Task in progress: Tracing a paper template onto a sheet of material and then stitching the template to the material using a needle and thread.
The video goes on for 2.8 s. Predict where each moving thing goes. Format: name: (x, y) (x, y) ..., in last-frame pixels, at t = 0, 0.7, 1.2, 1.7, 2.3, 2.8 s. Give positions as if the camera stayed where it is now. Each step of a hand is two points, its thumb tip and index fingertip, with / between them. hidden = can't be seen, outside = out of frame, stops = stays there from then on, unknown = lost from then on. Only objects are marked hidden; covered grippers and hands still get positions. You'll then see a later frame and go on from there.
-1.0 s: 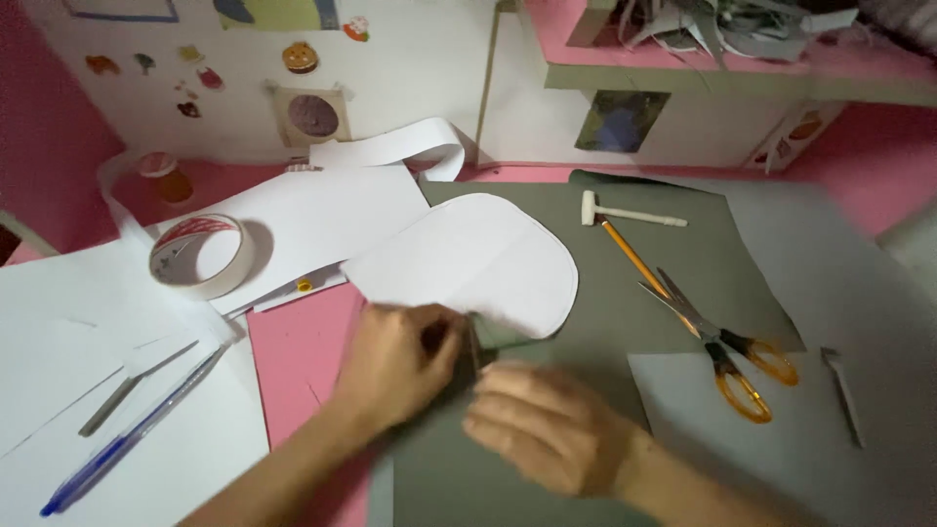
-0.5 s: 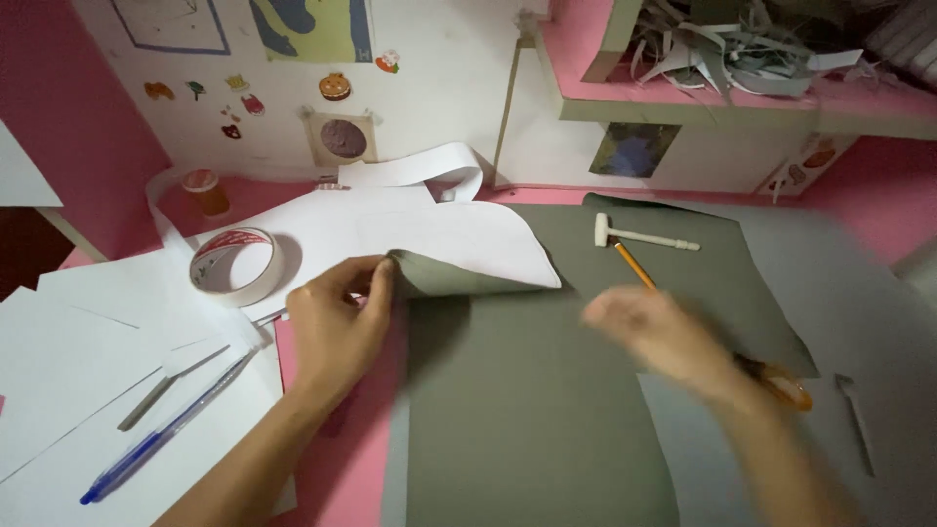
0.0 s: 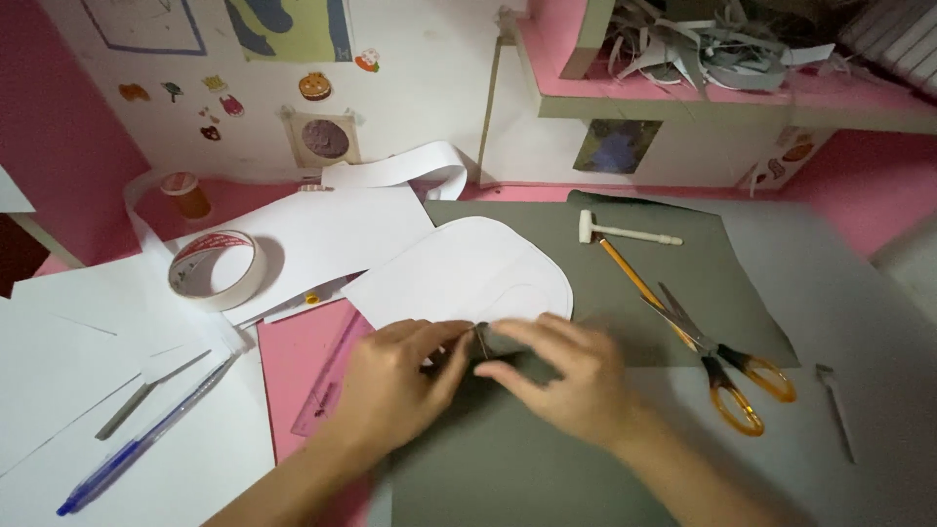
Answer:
rounded white paper template with green fabric backing: (463, 281) (462, 288) (462, 287) (458, 295) (470, 299) (410, 361)
sewing needle with thread: (482, 343) (705, 235) hidden hidden (506, 347) (524, 386)
left hand: (468, 341)/(470, 329) (452, 330)/(460, 347) (390, 283)/(400, 287) (473, 350)/(475, 341) (478, 351)/(483, 364) (510, 416)/(520, 410)
right hand: (480, 371)/(497, 329) (704, 236)/(713, 232) (817, 259)/(829, 274) (524, 379)/(539, 327) (506, 397)/(517, 366) (531, 384)/(522, 391)

